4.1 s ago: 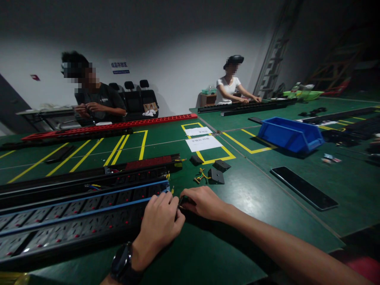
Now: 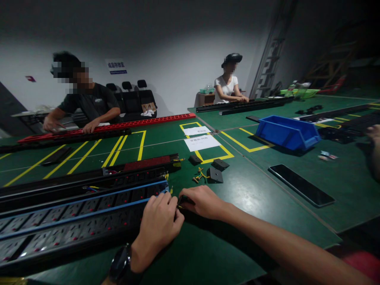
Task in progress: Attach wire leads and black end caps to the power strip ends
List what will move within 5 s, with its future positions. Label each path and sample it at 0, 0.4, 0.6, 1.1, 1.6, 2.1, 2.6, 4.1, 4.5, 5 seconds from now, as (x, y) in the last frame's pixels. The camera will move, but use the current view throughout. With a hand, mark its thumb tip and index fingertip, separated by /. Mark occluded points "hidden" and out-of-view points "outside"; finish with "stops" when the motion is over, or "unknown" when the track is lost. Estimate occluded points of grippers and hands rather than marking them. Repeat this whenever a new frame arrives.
black terminal connector: (182, 201) (182, 201) (182, 201) (184, 200) (181, 205) (179, 206) (181, 206) (178, 211) stops
left hand: (173, 209)/(175, 211) (173, 208)/(175, 211) (173, 208)/(174, 212) (193, 223)/(187, 239) (218, 264)/(201, 266) (222, 264)/(201, 260) (224, 260)/(202, 255) (222, 258)/(201, 254) stops
right hand: (182, 205)/(181, 202) (182, 205)/(181, 202) (183, 205)/(182, 202) (185, 205)/(181, 203) (186, 205)/(182, 205) (186, 206)/(182, 205) (189, 200)/(183, 199) (205, 173)/(201, 172) (209, 171)/(204, 171) (209, 173)/(198, 172)

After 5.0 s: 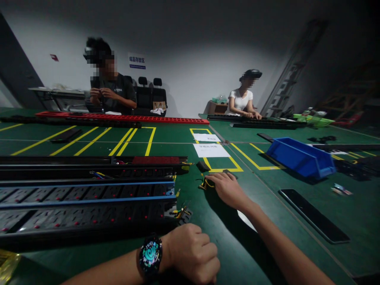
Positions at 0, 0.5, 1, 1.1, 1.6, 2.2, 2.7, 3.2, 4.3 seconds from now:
yellow-green wire lead: (203, 185) (203, 185) (204, 185) (204, 184) (193, 191) (177, 185) (175, 180) stops
left hand: (223, 274)/(202, 264) (222, 273)/(201, 264) (221, 272)/(200, 264) (221, 273)/(201, 265) (190, 194)/(189, 196) (177, 186)/(178, 187) (171, 186)/(171, 188) (170, 187)/(170, 190) (170, 188)/(169, 191)
right hand: (217, 182)/(205, 179) (209, 187)/(202, 187) (209, 185)/(205, 185) (209, 182)/(205, 182) (193, 190)/(197, 191) (195, 186)/(196, 188) (195, 185)/(196, 188) (193, 188)/(195, 190) (193, 189)/(195, 191)

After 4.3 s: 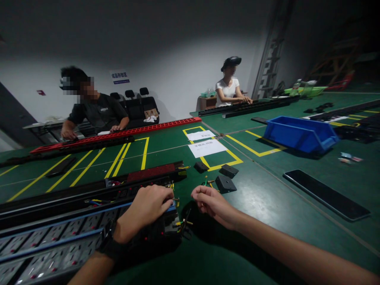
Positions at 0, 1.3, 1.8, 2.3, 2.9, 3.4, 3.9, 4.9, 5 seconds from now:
yellow-green wire lead: (209, 183) (205, 186) (203, 189) (192, 199) (185, 187) (177, 181) (178, 188) (174, 193) (174, 193)
left hand: (169, 201)/(169, 203) (179, 191)/(183, 189) (178, 194)/(182, 193) (191, 202)/(190, 201) (182, 189)/(182, 190) (176, 184)/(174, 186) (173, 197)/(176, 198) (170, 199)/(172, 204) (170, 199)/(172, 204)
right hand: (191, 198)/(194, 198) (212, 183)/(208, 185) (204, 183)/(202, 185) (196, 199)/(192, 201) (201, 196)/(196, 190) (199, 187)/(200, 184) unknown

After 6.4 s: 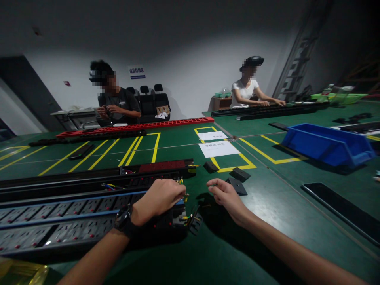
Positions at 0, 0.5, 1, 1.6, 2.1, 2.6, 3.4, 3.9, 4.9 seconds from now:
yellow-green wire lead: (183, 188) (184, 190) (184, 190) (184, 190) (184, 191) (184, 192) (186, 194) (187, 195) (189, 195)
left hand: (180, 196)/(179, 197) (180, 195)/(181, 197) (181, 195)/(182, 197) (181, 195)/(182, 197) (181, 194)/(180, 195) (181, 195)/(181, 197) (183, 196)/(182, 197) (184, 196)/(184, 196) (184, 195)/(187, 198)

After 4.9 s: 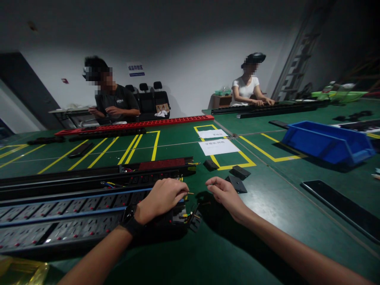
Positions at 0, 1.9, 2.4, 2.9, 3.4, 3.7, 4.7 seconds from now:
black end cap: (240, 172) hidden (197, 191) (193, 198) (191, 196) (190, 198) (186, 194)

